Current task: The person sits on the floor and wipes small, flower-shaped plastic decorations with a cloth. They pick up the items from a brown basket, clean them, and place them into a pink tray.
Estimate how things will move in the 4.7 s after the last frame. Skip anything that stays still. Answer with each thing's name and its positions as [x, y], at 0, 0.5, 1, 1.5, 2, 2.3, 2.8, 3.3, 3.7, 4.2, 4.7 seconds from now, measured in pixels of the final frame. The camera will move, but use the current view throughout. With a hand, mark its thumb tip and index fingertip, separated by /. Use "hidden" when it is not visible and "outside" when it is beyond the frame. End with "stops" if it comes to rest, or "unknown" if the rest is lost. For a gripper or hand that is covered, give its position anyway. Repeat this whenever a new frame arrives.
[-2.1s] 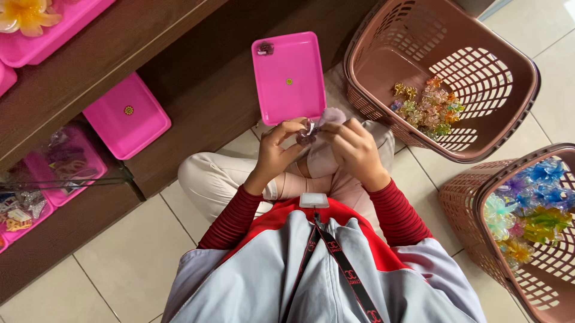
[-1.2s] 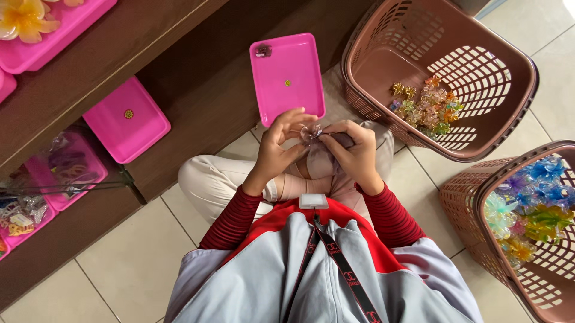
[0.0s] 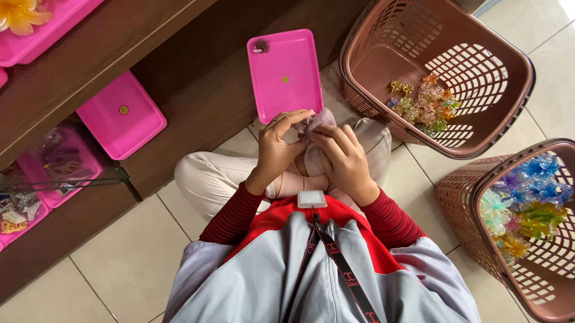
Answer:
mauve cleaning cloth: [322, 121] [324, 116] [316, 114] [323, 119] [320, 116] [336, 102] [320, 109] [327, 109] [313, 116] [331, 131] [317, 114]
purple plastic flower clip: [304, 128] [303, 125] [300, 120] [305, 124] [300, 123] [309, 131] [304, 131] [304, 127] [298, 123] [299, 119] [293, 103]
left hand: [311, 135]/[314, 112] [313, 126]/[309, 107] [313, 122]/[307, 102] [313, 127]/[313, 106] [310, 131]/[307, 108] [319, 139]/[317, 114] [316, 138]/[311, 114] [320, 145]/[309, 108] [314, 139]/[305, 108] [287, 116]/[307, 105] [286, 115]/[285, 105]
right hand: [320, 140]/[309, 134] [319, 128]/[315, 126] [314, 127]/[308, 127] [314, 127]/[310, 127] [315, 131]/[307, 131] [330, 111]/[322, 112] [312, 118]/[310, 120] [321, 106]/[321, 108] [317, 130]/[310, 133] [309, 129]/[312, 121] [302, 108]/[304, 106]

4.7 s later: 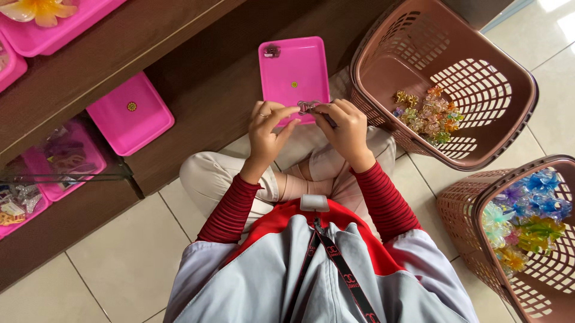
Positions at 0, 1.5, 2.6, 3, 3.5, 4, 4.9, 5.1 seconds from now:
mauve cleaning cloth: [329, 119] [291, 72] [356, 81] [478, 123] [486, 129] stops
purple plastic flower clip: [306, 108] [274, 63] [275, 58] stops
left hand: [298, 118]/[299, 108] [268, 72]/[269, 70] [315, 59]/[315, 56] [407, 90]/[410, 87] [427, 122]/[427, 122] [408, 142]/[403, 145] [421, 141]/[417, 143] [436, 123]/[442, 125]
right hand: [315, 113]/[317, 110] [284, 71]/[281, 65] [342, 71]/[346, 68] [479, 108]/[482, 109] [487, 114]/[488, 115] stops

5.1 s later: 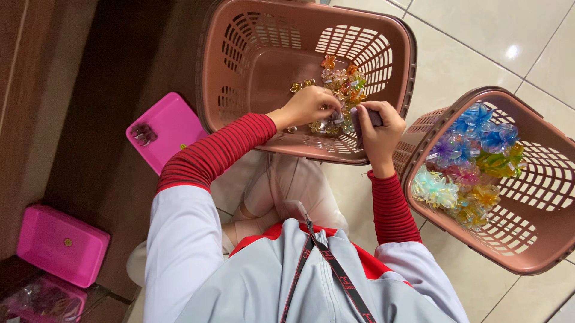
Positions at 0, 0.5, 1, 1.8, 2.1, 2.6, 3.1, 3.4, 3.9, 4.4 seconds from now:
mauve cleaning cloth: [367, 120] [307, 147] [254, 174] [188, 188] [179, 208] [173, 231] [171, 213] [178, 211] [173, 211] [185, 199]
purple plastic flower clip: [335, 118] [282, 134] [228, 169] [182, 190] [186, 195] [189, 194] [186, 202] [183, 205] [182, 206] [174, 212]
left hand: [332, 111]/[339, 111] [276, 126]/[280, 120] [236, 180]/[220, 158] [195, 196]/[175, 183] [198, 198]/[179, 186] [197, 197]/[178, 187] [196, 200]/[178, 192] [194, 204]/[171, 196] [193, 205]/[173, 197] [188, 211]/[164, 203]
right hand: [359, 104]/[360, 106] [285, 142]/[292, 129] [236, 171]/[235, 161] [185, 207]/[184, 204] [182, 225]/[180, 216] [171, 245]/[170, 242] [167, 228]/[165, 226] [175, 223]/[173, 219] [167, 225]/[166, 222] [182, 212]/[183, 210]

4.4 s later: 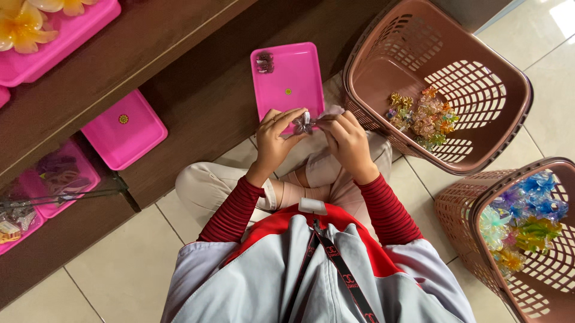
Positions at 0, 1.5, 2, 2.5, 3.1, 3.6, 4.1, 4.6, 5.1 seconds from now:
mauve cleaning cloth: [331, 114] [328, 125] [309, 119] [312, 112] [320, 111] [317, 105] [306, 102] [303, 111] [325, 125]
purple plastic flower clip: [303, 124] [295, 119] [295, 118] [297, 122] [296, 121] [298, 124] [293, 122] stops
left hand: [309, 131]/[306, 109] [302, 127]/[298, 109] [297, 125]/[299, 110] [304, 134]/[303, 114] [303, 129]/[297, 110] [303, 133]/[301, 113] [302, 130]/[295, 111] [299, 129]/[297, 108] [298, 126]/[298, 109]
right hand: [320, 124]/[318, 124] [321, 116]/[326, 102] [297, 134]/[293, 132] [298, 124]/[295, 124] [310, 121]/[309, 118] [308, 116]/[304, 116] [300, 112]/[296, 112] [292, 121]/[290, 121] [309, 118]/[310, 110]

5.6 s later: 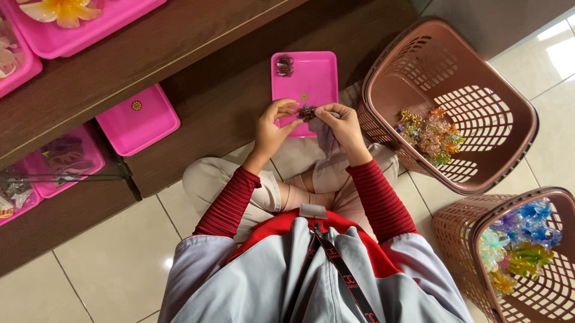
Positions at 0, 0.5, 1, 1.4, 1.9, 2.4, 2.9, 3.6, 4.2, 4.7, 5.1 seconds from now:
mauve cleaning cloth: [324, 132] [304, 106] [300, 102] [299, 102] [299, 101] [335, 118] [479, 153] [496, 158] [495, 157] [470, 156] [412, 137]
purple plastic flower clip: [306, 113] [287, 84] [287, 79] [287, 81] [287, 79] stops
pale peach plastic flower clip: hidden hidden hidden hidden hidden hidden hidden hidden hidden [446, 129] [399, 120]
left hand: [303, 120]/[295, 101] [284, 91]/[280, 84] [281, 85]/[279, 76] [281, 87]/[280, 79] [280, 89]/[279, 85] [307, 80]/[306, 75] [415, 113]/[420, 106] [420, 148]/[426, 149] [419, 147]/[425, 150] [443, 138]/[447, 124] [396, 133]/[405, 113]
right hand: [314, 111]/[315, 111] [295, 86]/[295, 83] [292, 84]/[294, 83] [291, 82]/[294, 83] [293, 82]/[295, 82] [331, 99]/[333, 96] [485, 138]/[487, 140] [504, 148]/[502, 150] [501, 147]/[499, 149] [485, 145]/[488, 144] [409, 130]/[419, 122]

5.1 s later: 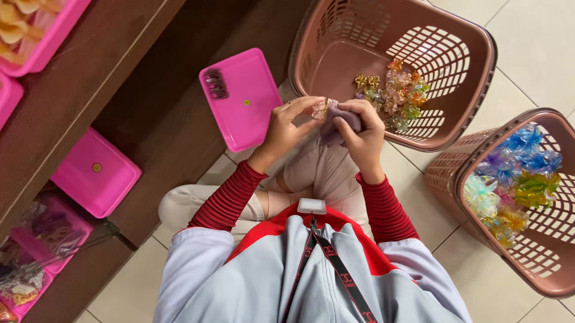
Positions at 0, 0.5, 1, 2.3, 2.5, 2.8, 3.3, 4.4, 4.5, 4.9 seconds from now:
mauve cleaning cloth: [340, 124] [285, 135] [262, 138] [246, 162] [256, 182] [249, 178] [250, 151] [259, 176] [263, 173] [254, 150]
pale peach plastic flower clip: [322, 109] [269, 132] [247, 137] [236, 152] [233, 154] [236, 153] [236, 157] [230, 160] [233, 160] [234, 154]
left hand: [324, 123]/[324, 100] [271, 137]/[268, 126] [250, 142]/[244, 135] [239, 158]/[231, 151] [238, 159]/[230, 153] [240, 158]/[235, 156] [241, 160]/[233, 154] [239, 161]/[229, 149] [241, 161]/[231, 149] [236, 164]/[234, 140]
right hand: [334, 117]/[341, 106] [275, 146]/[275, 143] [255, 151]/[251, 148] [236, 180]/[233, 180] [245, 175]/[242, 169] [233, 171]/[231, 167] [244, 151]/[245, 148] [238, 167]/[231, 157] [239, 163]/[235, 156] [239, 162]/[238, 166]

